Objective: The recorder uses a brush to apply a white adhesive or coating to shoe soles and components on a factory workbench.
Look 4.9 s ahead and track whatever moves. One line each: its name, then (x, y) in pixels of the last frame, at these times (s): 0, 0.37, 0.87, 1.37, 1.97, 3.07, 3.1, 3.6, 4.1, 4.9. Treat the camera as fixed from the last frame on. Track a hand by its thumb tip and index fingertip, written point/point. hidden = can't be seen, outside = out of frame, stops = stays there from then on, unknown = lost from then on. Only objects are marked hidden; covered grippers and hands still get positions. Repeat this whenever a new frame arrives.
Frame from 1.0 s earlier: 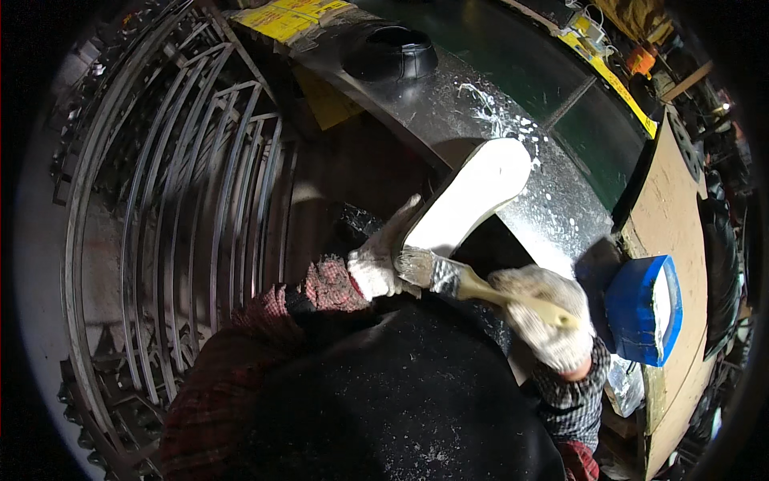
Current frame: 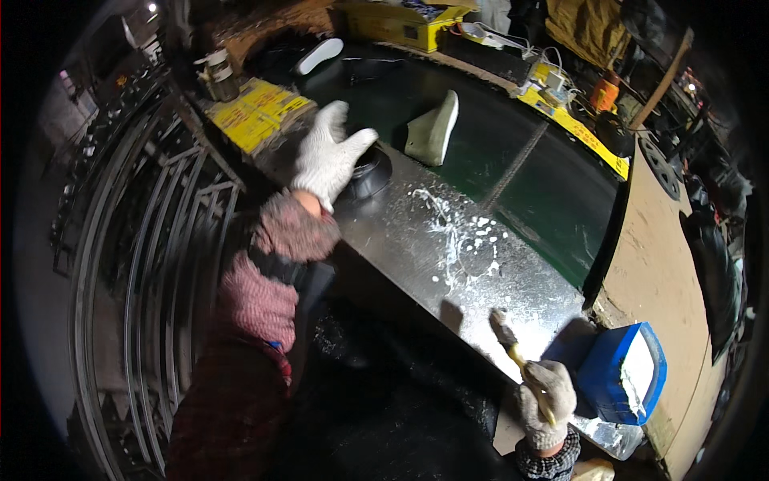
wooden-handled paintbrush: (517, 355) (666, 382) (627, 416) (576, 325) (433, 425) (527, 333) (523, 324) (437, 187) (465, 155) (401, 206)
black shoe upper: (365, 173) (311, 140) (405, 281) (402, 288) (464, 240) (432, 112) stops
olive shoe form with white sole: hidden hidden hidden hidden hidden hidden hidden hidden (256, 405) (269, 380)
left hand: (361, 135)/(345, 112) (314, 169)/(332, 173) (419, 313)/(405, 330) (418, 315)/(417, 332) (441, 281)/(439, 298) (415, 193)/(430, 191) (397, 212)/(412, 211) (290, 425)/(294, 430) (287, 357)/(291, 360) (285, 374)/(292, 375)
right hand: (523, 388)/(530, 371) (673, 394)/(675, 389) (633, 427)/(631, 418) (594, 334)/(576, 332) (481, 428)/(481, 400) (541, 359)/(547, 341) (540, 355)/(548, 336) (420, 217)/(428, 192) (469, 191)/(475, 169) (396, 222)/(410, 196)

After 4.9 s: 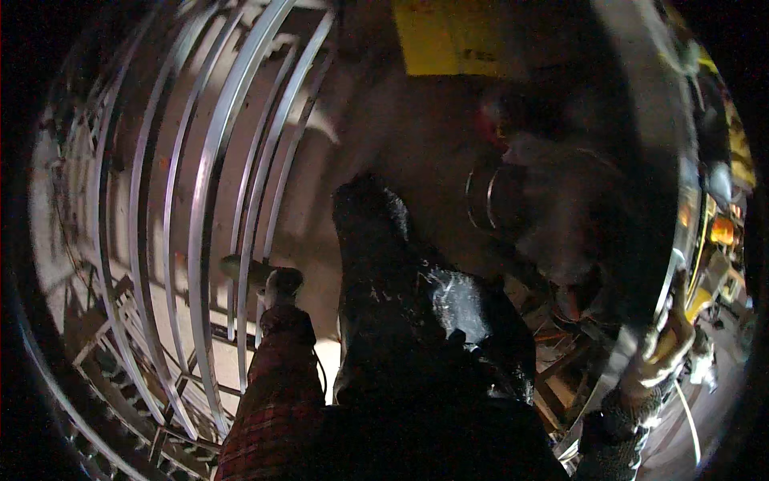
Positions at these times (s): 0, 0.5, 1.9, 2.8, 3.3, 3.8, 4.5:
wooden-handled paintbrush: (668, 307) (705, 382) (590, 440) (554, 471) (618, 429) (627, 442) hidden
olive shoe form with white sole: (255, 272) (525, 346) (568, 362) (563, 340) (551, 351) (637, 313) hidden
left hand: (278, 267)/(288, 267) (436, 442)/(501, 340) (525, 367)/(535, 386) (524, 381)/(528, 346) (502, 343)/(531, 369) (643, 357)/(637, 355) unknown
right hand: (656, 326)/(679, 310) (666, 405)/(688, 400) (595, 439)/(604, 434) outside/(572, 467) (609, 438)/(618, 440) (609, 450)/(624, 454) (706, 285)/(718, 229)

